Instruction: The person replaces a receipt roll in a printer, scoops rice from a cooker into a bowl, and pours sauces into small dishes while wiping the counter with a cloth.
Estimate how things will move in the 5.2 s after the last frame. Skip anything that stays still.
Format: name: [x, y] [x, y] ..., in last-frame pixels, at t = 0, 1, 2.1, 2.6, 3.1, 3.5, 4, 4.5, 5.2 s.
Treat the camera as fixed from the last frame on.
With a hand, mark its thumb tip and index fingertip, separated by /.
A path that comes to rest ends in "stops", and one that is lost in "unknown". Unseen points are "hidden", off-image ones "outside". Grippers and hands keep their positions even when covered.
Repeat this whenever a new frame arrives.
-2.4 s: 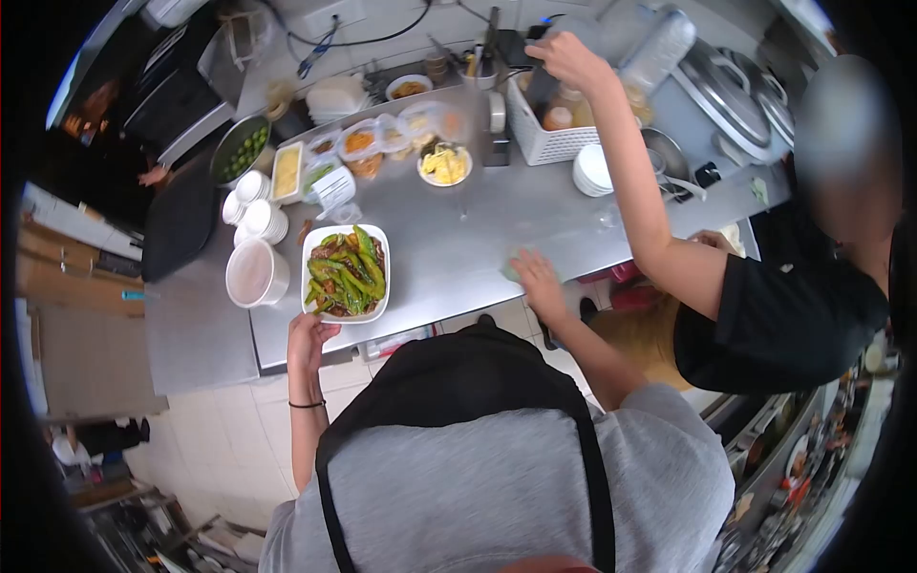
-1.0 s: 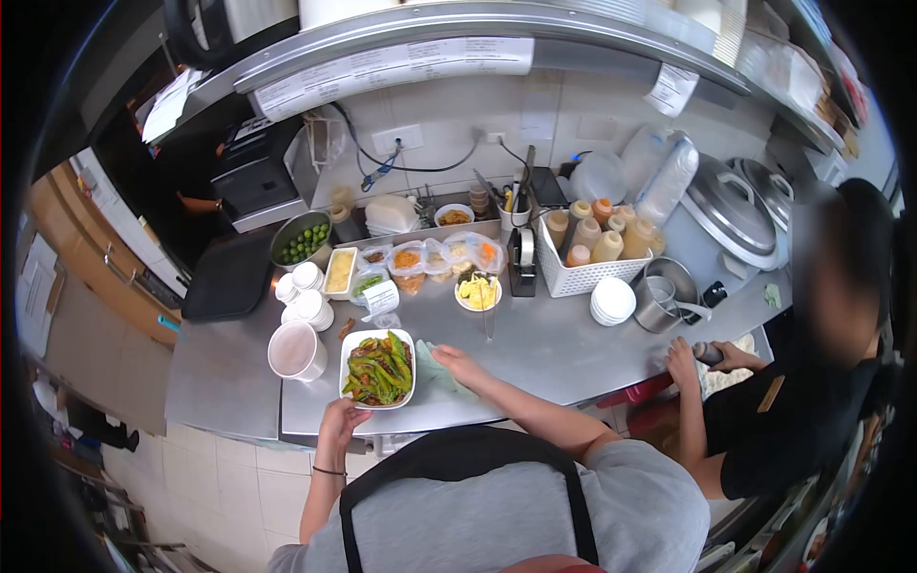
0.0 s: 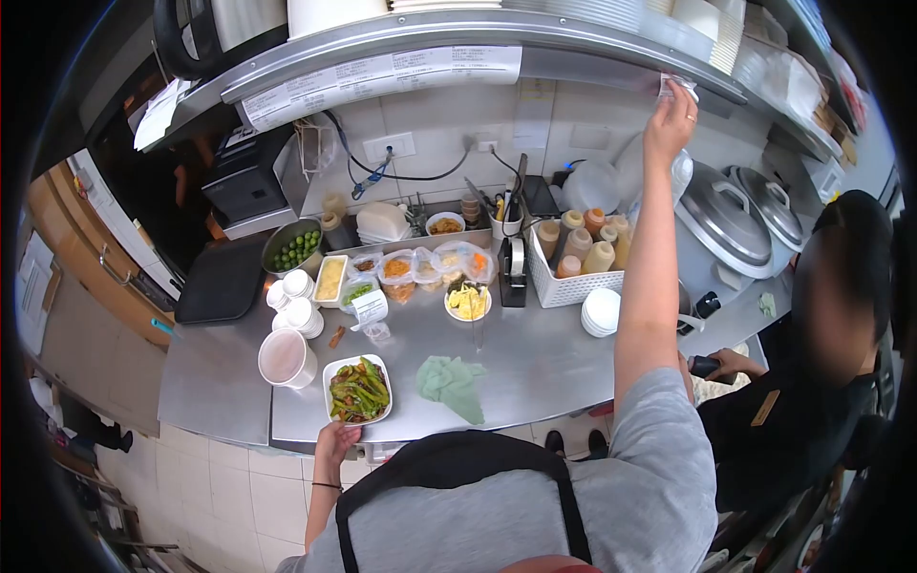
small printed order ticket: [675, 87] [704, 100] hidden hidden hidden hidden hidden hidden hidden
left hand: [341, 418]/[349, 417] [339, 419]/[349, 418] [343, 403]/[353, 402] [295, 518]/[305, 520] [248, 536]/[254, 538] [271, 552]/[268, 550] [310, 549]/[312, 553] [307, 551]/[311, 554] [257, 524]/[262, 523]
right hand: [665, 95]/[672, 78] [699, 110]/[706, 94] [488, 160]/[487, 144] [319, 479]/[313, 478] [274, 497]/[273, 492] [283, 500]/[284, 497] [270, 473]/[269, 469] [272, 445]/[271, 446] [235, 503]/[239, 499]

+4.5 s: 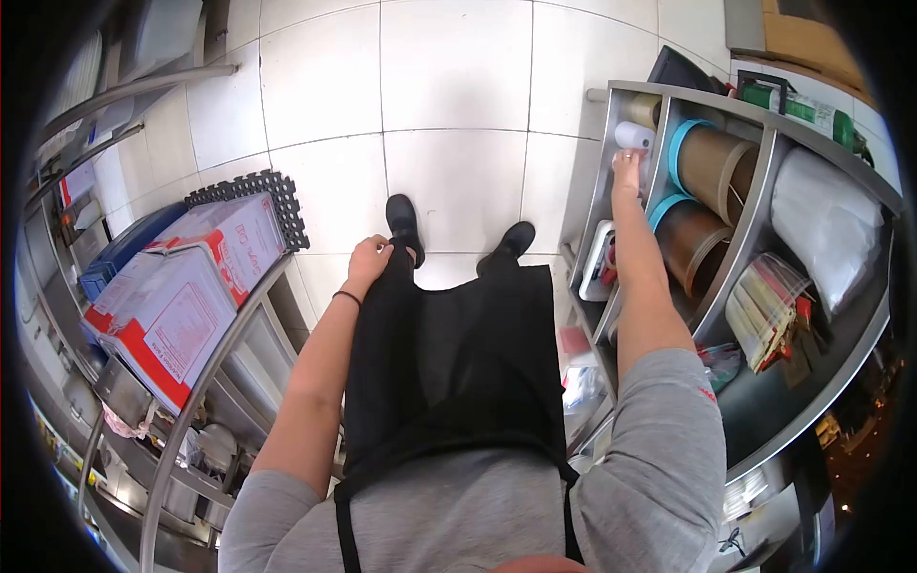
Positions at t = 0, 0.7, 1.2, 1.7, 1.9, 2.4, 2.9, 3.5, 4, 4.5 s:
full white receipt roll: hidden [542, 216] outside outside outside [623, 560] [655, 557] stops
left hand: [391, 244]/[385, 241] [473, 288]/[470, 267] unknown
right hand: [634, 172]/[626, 152] [549, 239]/[548, 196] outside outside outside outside outside outside outside unknown

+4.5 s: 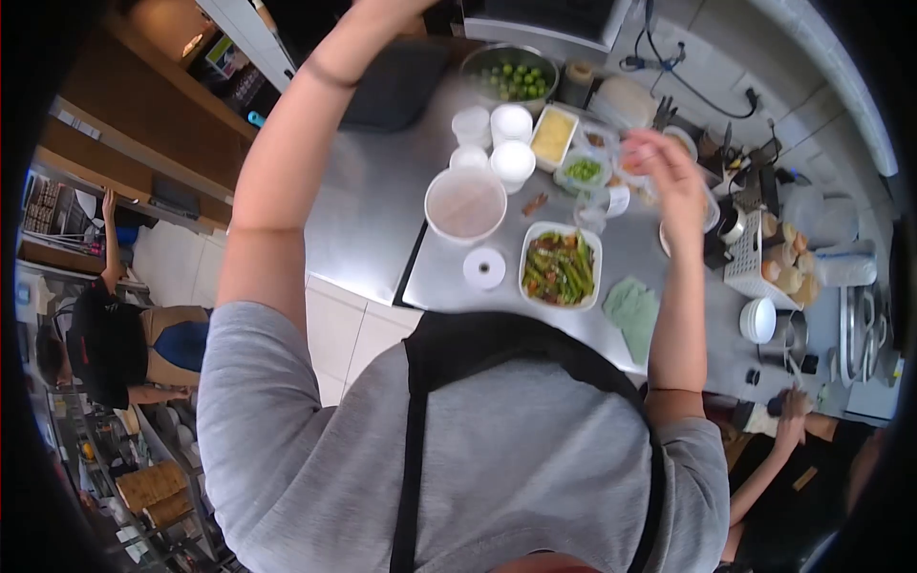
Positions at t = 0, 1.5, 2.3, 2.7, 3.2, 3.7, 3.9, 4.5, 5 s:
full white receipt roll: [484, 268] [537, 3] outside outside outside hidden hidden hidden hidden
spent receipt roll with cardboard core: [471, 181] [471, 181] [471, 181] [471, 181] [471, 181] [471, 181] [471, 181] [470, 164] [399, 206]
long strip of blank receipt paper: hidden hidden hidden hidden outside outside outside [566, 110] [425, 241]

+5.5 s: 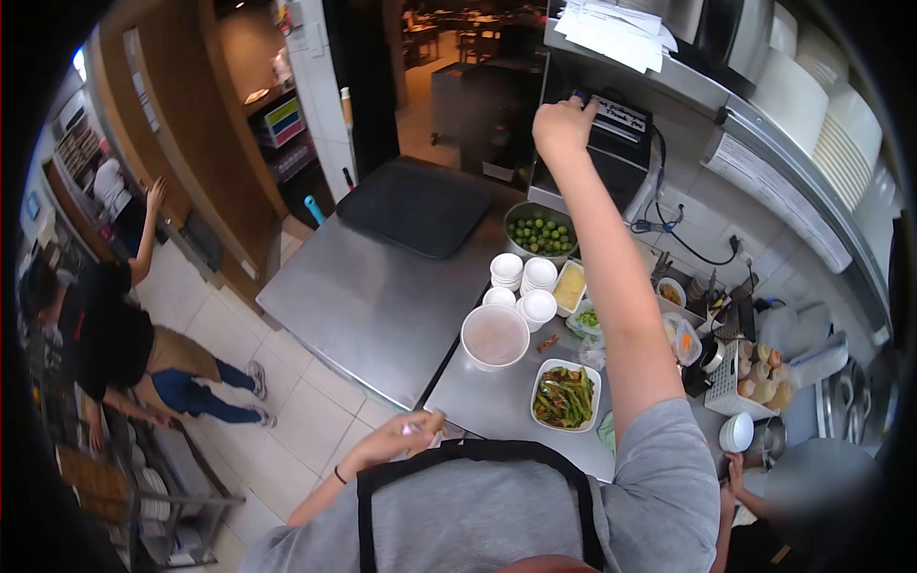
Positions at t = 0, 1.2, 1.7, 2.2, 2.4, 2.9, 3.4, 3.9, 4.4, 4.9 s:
spent receipt roll with cardboard core: [428, 424] [483, 247] [566, 175] [558, 187] [564, 177] [445, 216] [179, 355] [145, 376] [138, 314] hidden
long strip of blank receipt paper: [415, 434] [490, 292] [517, 259] [540, 230] [521, 232] [469, 240] [184, 354] [151, 379] [138, 314] [125, 277]
short slip of blank receipt paper: hidden hidden [599, 138] [596, 138] [607, 148] [487, 241] [192, 346] hidden hidden hidden
left hand: [433, 430]/[436, 425] [497, 262]/[493, 244] [552, 188]/[568, 136] [546, 199]/[553, 142] [554, 188]/[563, 136] [467, 225]/[469, 223] [193, 353]/[193, 344] [147, 367]/[149, 373] [139, 310]/[140, 311] [129, 275]/[131, 272]
right hand: [549, 115]/[557, 114] [592, 103]/[614, 90] [621, 147]/[621, 136] [604, 159]/[604, 154] [623, 170]/[622, 164] [468, 268]/[469, 260] [202, 373]/[193, 356] [168, 363]/[165, 358] [130, 307]/[130, 311] [122, 273]/[123, 273]

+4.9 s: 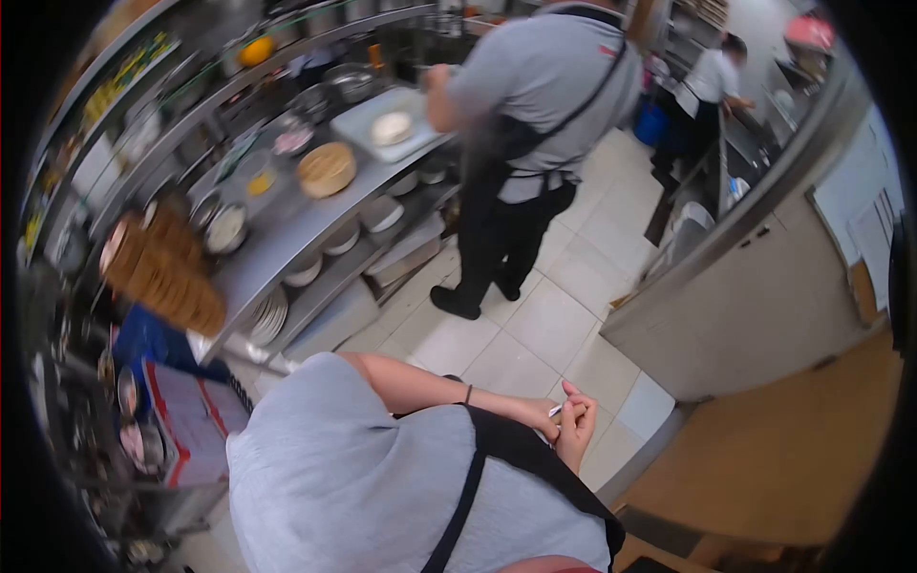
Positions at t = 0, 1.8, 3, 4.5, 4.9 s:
long strip of blank receipt paper: [555, 411] [533, 123] hidden hidden hidden
left hand: [555, 436]/[569, 427] [584, 186]/[574, 190] [532, 455]/[531, 456] outside unknown
right hand: [568, 397]/[572, 386] [541, 120]/[536, 123] [469, 327]/[465, 324] [237, 540]/[235, 533] outside

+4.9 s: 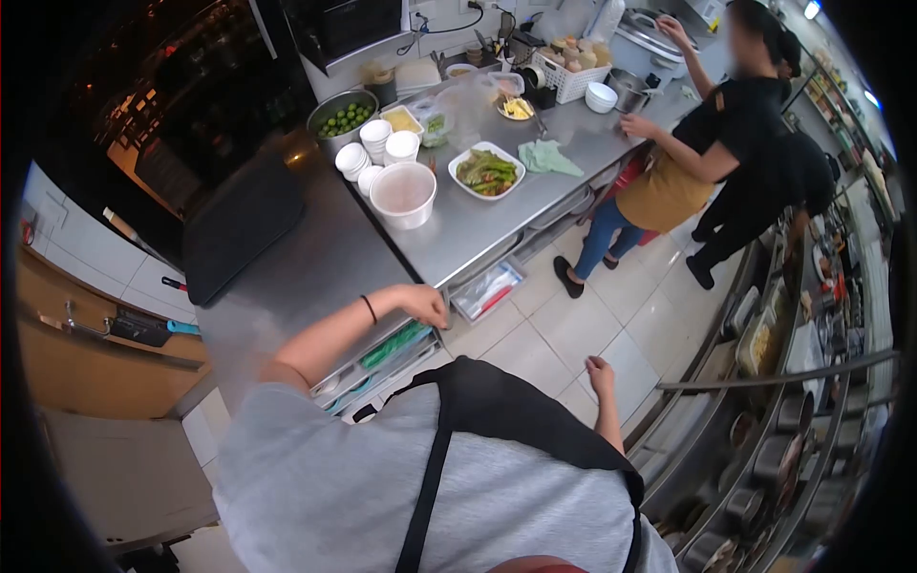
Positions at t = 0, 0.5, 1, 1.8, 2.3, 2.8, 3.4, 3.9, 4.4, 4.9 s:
white square bowl of green peppers: [486, 170] [486, 170] [486, 170] [487, 171] [516, 142] [552, 150] [493, 180] [493, 169] [496, 178] [472, 176]
light green cloth: [547, 158] [547, 158] [494, 130] [582, 181] [556, 153] [521, 120] [586, 135] [507, 176] [500, 136] [541, 149]
left hand: [445, 323]/[439, 322] [488, 217]/[487, 222] [486, 191]/[476, 196] [484, 186]/[469, 175] [521, 161]/[503, 149] [544, 166]/[528, 153] [491, 202]/[474, 189] [494, 193]/[475, 182] [495, 200]/[479, 190] [476, 199]/[458, 192]
right hand: [587, 358]/[591, 356] [554, 158]/[549, 152] [481, 128]/[473, 119] [589, 151]/[576, 153] [523, 139]/[506, 138] [548, 112]/[530, 121] [589, 127]/[587, 123] [520, 207]/[508, 191] [510, 150]/[499, 134] [547, 159]/[543, 144]

